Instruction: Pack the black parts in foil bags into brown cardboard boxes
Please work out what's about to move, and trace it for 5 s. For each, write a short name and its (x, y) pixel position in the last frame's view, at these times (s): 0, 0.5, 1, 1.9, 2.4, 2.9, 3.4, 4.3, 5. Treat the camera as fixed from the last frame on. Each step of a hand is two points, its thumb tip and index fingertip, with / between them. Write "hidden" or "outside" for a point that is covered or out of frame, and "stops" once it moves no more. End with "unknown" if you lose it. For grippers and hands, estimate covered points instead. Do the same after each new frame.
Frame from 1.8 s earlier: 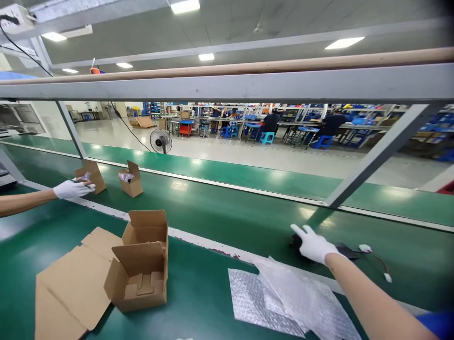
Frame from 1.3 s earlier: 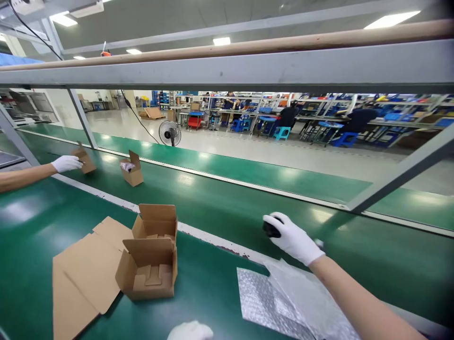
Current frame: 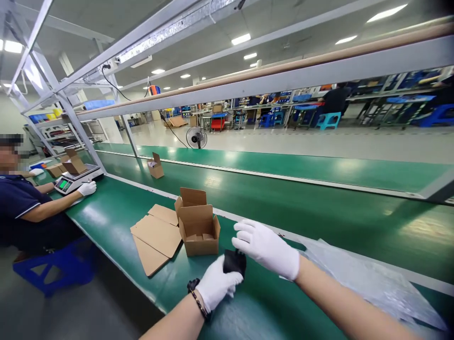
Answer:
black part with cable and module: (233, 264) (239, 270) (241, 276) (245, 278) (238, 270) (237, 274) (243, 270) (245, 270) (230, 258)
bubble wrap bag: (302, 267) (302, 267) (302, 267) (248, 257) (262, 254) (258, 261) (260, 263) (260, 259) (244, 252)
left hand: (242, 276)/(234, 264) (245, 274)/(242, 273) (249, 281)/(240, 272) (252, 292)/(246, 265) (248, 280)/(244, 266) (234, 261)/(235, 255) (245, 284)/(241, 273) (249, 277)/(244, 276) (235, 253)/(230, 247)
right hand: (239, 241)/(240, 247) (256, 272)/(247, 269) (260, 280)/(247, 263) (264, 273)/(260, 278) (266, 288)/(264, 299) (256, 295)/(251, 301) (260, 292)/(258, 303) (259, 286)/(257, 295) (252, 265)/(256, 260)

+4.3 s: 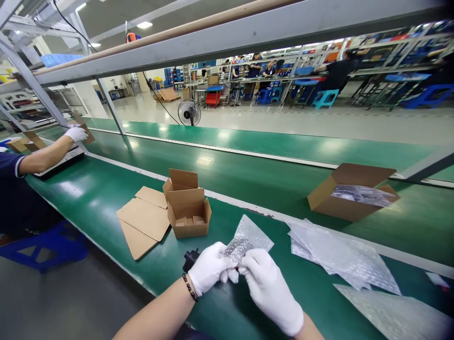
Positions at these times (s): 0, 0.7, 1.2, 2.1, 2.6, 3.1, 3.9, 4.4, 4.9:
black part with cable and module: (233, 253) (197, 236) (190, 232) (176, 239) (178, 246) (178, 261) (144, 298) (71, 295) (57, 274)
bubble wrap bag: (248, 240) (224, 231) (221, 227) (212, 229) (211, 250) (215, 261) (154, 295) (39, 313) (95, 267)
open brown cardboard box: (189, 213) (189, 213) (189, 213) (189, 213) (189, 213) (189, 213) (189, 213) (178, 222) (191, 234)
left hand: (236, 261)/(231, 259) (223, 237)/(218, 230) (223, 240)/(217, 226) (228, 244)/(211, 245) (218, 249)/(213, 247) (197, 272)/(198, 260) (187, 266)/(203, 257) (180, 238)/(188, 227) (193, 257)/(195, 258)
right hand: (246, 269)/(243, 278) (240, 248)/(244, 243) (235, 241)/(234, 241) (220, 263)/(226, 275) (218, 289)/(220, 297) (241, 256)/(239, 241) (214, 275)/(217, 242) (198, 271)/(194, 243) (199, 248)/(196, 239)

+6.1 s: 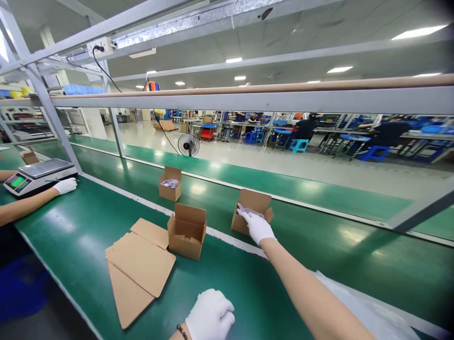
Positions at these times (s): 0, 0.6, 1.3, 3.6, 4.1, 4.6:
black part with cable and module: (250, 212) (226, 234) stops
bubble wrap bag: (250, 212) (226, 234) stops
open brown cardboard box: (252, 212) (227, 234) stops
folding brown cardboard box: (138, 272) (138, 272) (129, 279) outside (223, 295) (224, 282)
left hand: (230, 316)/(233, 314) (217, 317)/(217, 296) (86, 307)/(95, 286) (189, 322)/(194, 286) (204, 286)/(198, 269) (171, 283)/(164, 269)
right hand: (247, 213)/(240, 206) (236, 307)/(232, 295) (149, 277)/(150, 282) outside/(263, 323) (234, 303)/(245, 274) (259, 272)/(262, 258)

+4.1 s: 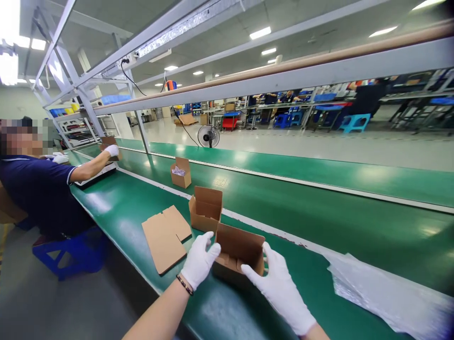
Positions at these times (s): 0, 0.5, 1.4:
left hand: (220, 244)/(215, 235) (194, 244)/(188, 235) (146, 245)/(150, 241)
right hand: (246, 259)/(259, 242) (269, 237)/(276, 230) (162, 268)/(170, 243)

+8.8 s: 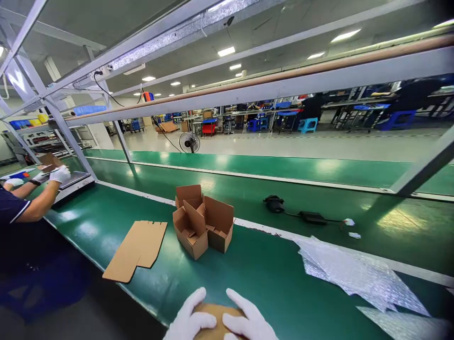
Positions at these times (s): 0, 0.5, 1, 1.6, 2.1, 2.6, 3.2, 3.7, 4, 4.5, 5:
folding brown cardboard box: (216, 322) (200, 307) (225, 279) (211, 255) (202, 244) stops
black part with cable and module: (302, 214) (302, 214) (302, 214) (302, 214) (232, 176) (274, 279) (282, 300) (275, 289) (284, 297) (266, 290) (264, 295)
bubble wrap bag: (404, 326) (404, 326) (404, 326) (404, 326) (404, 326) (404, 326) (404, 326) (404, 326) (404, 326) (333, 290) hidden
left hand: outside/(215, 323) (173, 255)/(182, 257) (206, 270)/(206, 268) (187, 248)/(191, 251) unknown

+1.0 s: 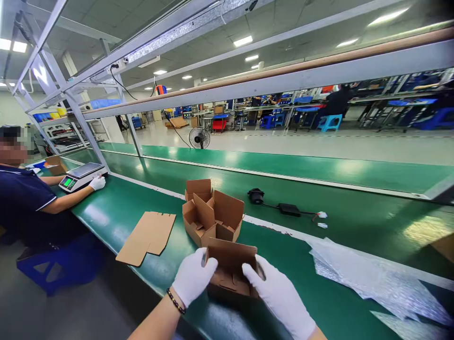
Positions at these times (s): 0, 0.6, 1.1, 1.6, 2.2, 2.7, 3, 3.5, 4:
folding brown cardboard box: (232, 269) (219, 247) (209, 236) stops
black part with cable and module: (280, 206) (280, 206) (248, 183) (282, 273) (285, 290) (282, 280) (288, 288) (274, 280) (273, 284)
bubble wrap bag: (411, 329) (411, 329) (411, 329) (411, 329) (411, 329) (411, 329) (411, 329) (345, 289) hidden
left hand: (214, 259)/(213, 258) (195, 238)/(199, 242) unknown
right hand: (245, 265)/(246, 256) (243, 200)/(250, 185) (243, 197)/(242, 186) (260, 297)/(243, 276) (310, 283)/(302, 287) (284, 284)/(269, 276) (284, 284)/(267, 273) (338, 303)/(344, 314) unknown

